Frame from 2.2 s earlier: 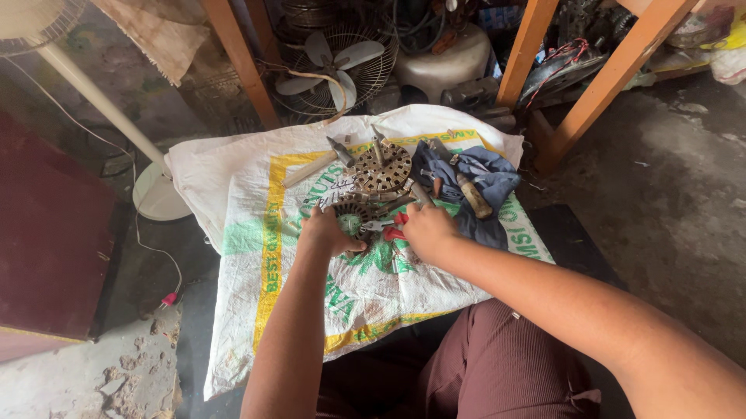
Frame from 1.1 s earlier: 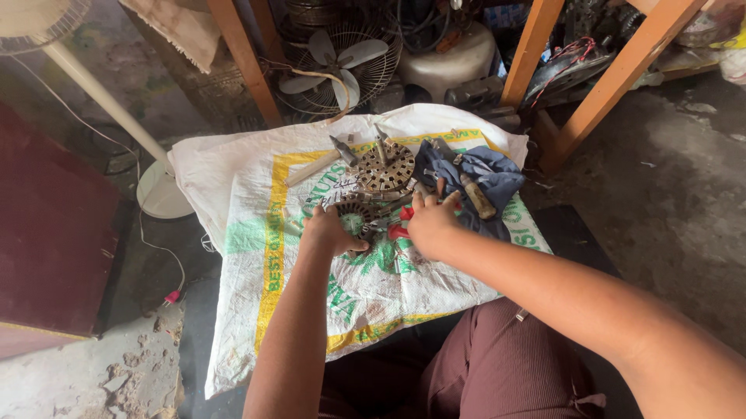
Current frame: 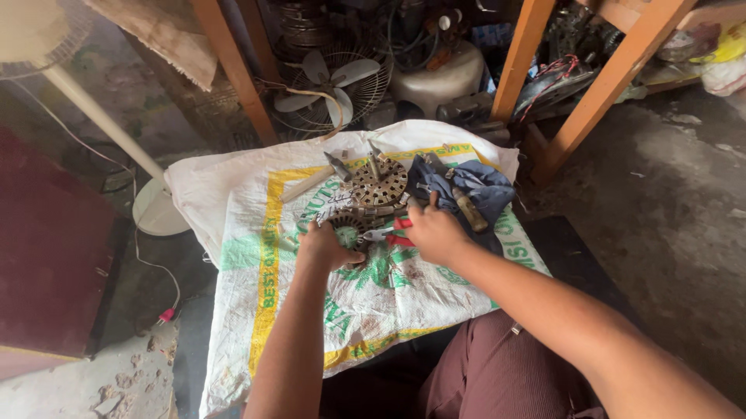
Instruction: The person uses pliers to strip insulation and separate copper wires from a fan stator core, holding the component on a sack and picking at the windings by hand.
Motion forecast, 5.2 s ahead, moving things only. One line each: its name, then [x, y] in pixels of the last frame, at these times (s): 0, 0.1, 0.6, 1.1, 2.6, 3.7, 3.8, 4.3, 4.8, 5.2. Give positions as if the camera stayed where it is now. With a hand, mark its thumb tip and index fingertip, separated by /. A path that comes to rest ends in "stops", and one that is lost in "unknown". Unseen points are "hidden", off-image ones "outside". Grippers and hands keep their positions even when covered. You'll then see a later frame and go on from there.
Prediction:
red-handled pliers: [396, 233] [398, 231] [416, 219] [417, 218] [392, 219] [399, 222] [397, 221] [393, 221] [392, 226] [388, 232]
left hand: [363, 262]/[326, 228] [366, 257]/[325, 229] [370, 251]/[326, 231] [370, 253]/[318, 237] [354, 263]/[329, 248] stops
right hand: [426, 237]/[421, 233] [425, 243]/[421, 240] [423, 241]/[422, 228] [422, 239]/[422, 223] [419, 230]/[414, 216] [430, 238]/[424, 221] [433, 241]/[425, 223] [417, 228]/[414, 211] [421, 229]/[422, 213] [415, 240]/[418, 229]

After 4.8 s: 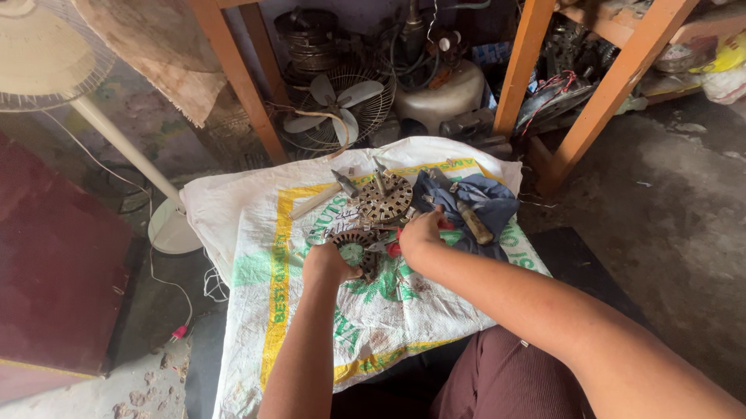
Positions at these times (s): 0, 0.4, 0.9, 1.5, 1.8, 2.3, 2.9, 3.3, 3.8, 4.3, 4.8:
left hand: [360, 278]/[336, 262] [360, 277]/[336, 261] [359, 278]/[334, 262] [361, 278]/[336, 261] [361, 276]/[338, 259] [364, 278]/[334, 266] [362, 287]/[363, 245] [358, 278]/[370, 246] [364, 264]/[372, 239] [355, 207]/[344, 226] [366, 210]/[350, 226]
right hand: [426, 245]/[426, 229] [420, 255]/[423, 244] [417, 258]/[420, 253] [417, 260]/[414, 252] [417, 261]/[414, 251] [415, 258]/[412, 247] stops

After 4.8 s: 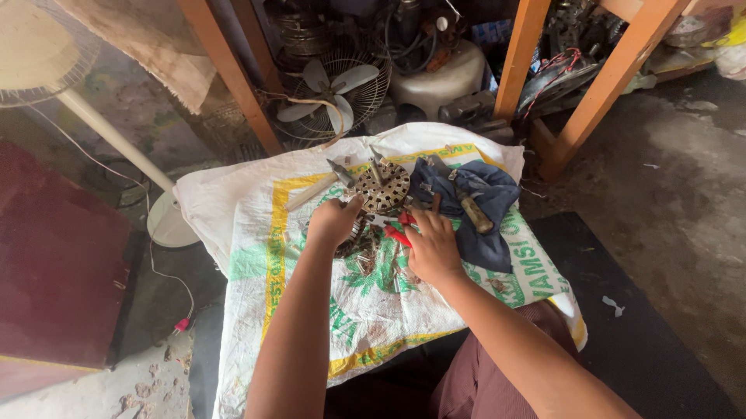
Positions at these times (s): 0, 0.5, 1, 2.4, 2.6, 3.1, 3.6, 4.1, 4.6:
ring-shaped slotted stator core: [349, 233] [350, 233] [352, 234] [351, 234] [345, 234] [342, 237] [330, 234] [336, 234] [336, 229]
red-handled pliers: [399, 228] [398, 230] [397, 229] [398, 232] [399, 235] [396, 240] [395, 248] [422, 208] [423, 206]
left hand: [360, 199]/[344, 215] [364, 196]/[345, 215] [362, 198]/[345, 217] [362, 201]/[347, 210] [358, 207]/[352, 214] [345, 216]/[348, 221] [323, 204]/[332, 211] [331, 206]/[333, 219] [349, 216]/[340, 231]
right hand: [414, 247]/[409, 231] [414, 249]/[408, 234] [412, 249]/[405, 232] [415, 251]/[410, 239] [414, 251]/[408, 241] [412, 255]/[402, 244] [409, 258]/[397, 251] [430, 231]/[428, 200] [433, 229]/[432, 205]

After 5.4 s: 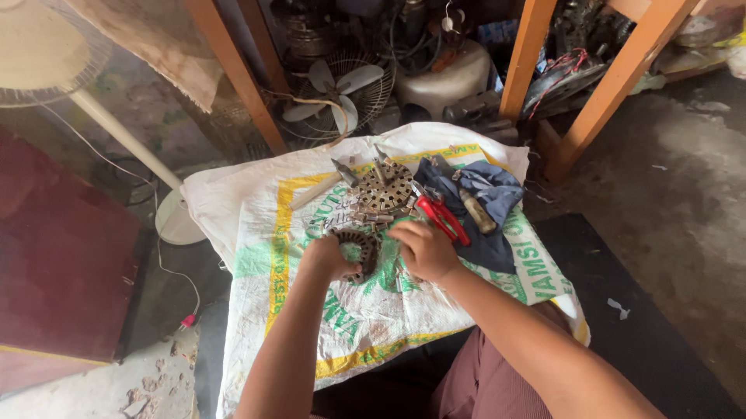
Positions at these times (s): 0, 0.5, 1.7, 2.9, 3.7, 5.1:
left hand: [359, 273]/[339, 250] [361, 276]/[342, 257] [335, 263]/[335, 250] [375, 275]/[344, 229] [388, 285]/[344, 233] [348, 238]/[343, 236]
right hand: [404, 243]/[390, 235] [394, 231]/[387, 230] [363, 261]/[362, 255] [381, 255]/[385, 255] [366, 246]/[363, 228] [371, 238]/[384, 237]

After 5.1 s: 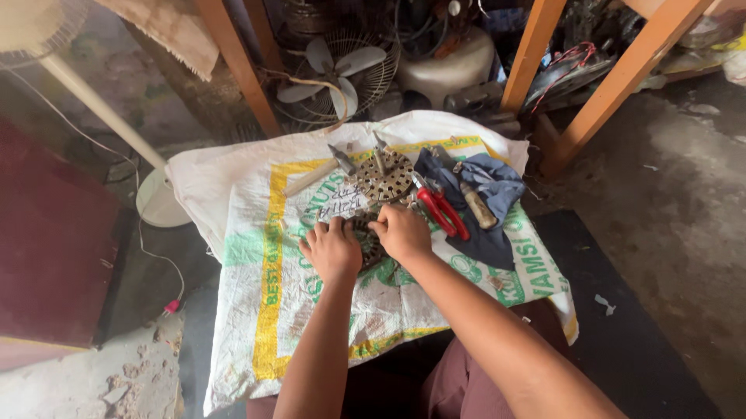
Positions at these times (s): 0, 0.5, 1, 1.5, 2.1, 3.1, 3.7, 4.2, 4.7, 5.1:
right hand: [370, 225]/[385, 225] [364, 223]/[380, 222] [367, 227]/[376, 223] [368, 229]/[381, 226] [366, 218]/[380, 218] [375, 244]/[388, 242] [378, 247]/[390, 244] [366, 226]/[378, 222] [380, 239]/[382, 234] [377, 238]/[380, 236]

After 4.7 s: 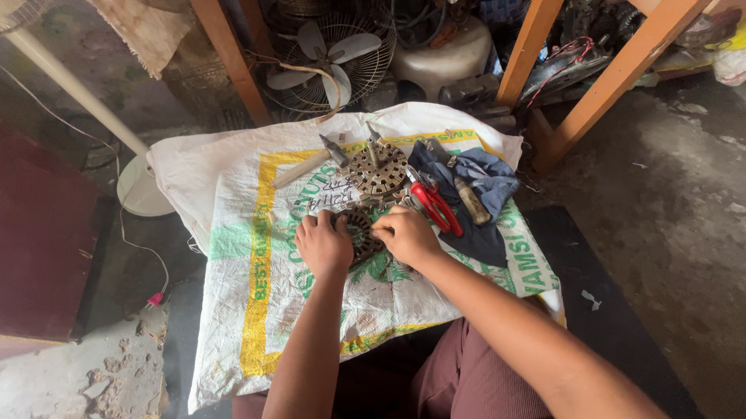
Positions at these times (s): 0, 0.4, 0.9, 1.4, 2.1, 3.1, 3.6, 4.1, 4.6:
right hand: [373, 234]/[375, 228] [370, 232]/[373, 230] [369, 237]/[371, 239] [370, 244]/[374, 249] [370, 246]/[377, 245] [380, 246]/[394, 244] [359, 225]/[371, 225] [358, 220]/[372, 221] [350, 214]/[366, 215]

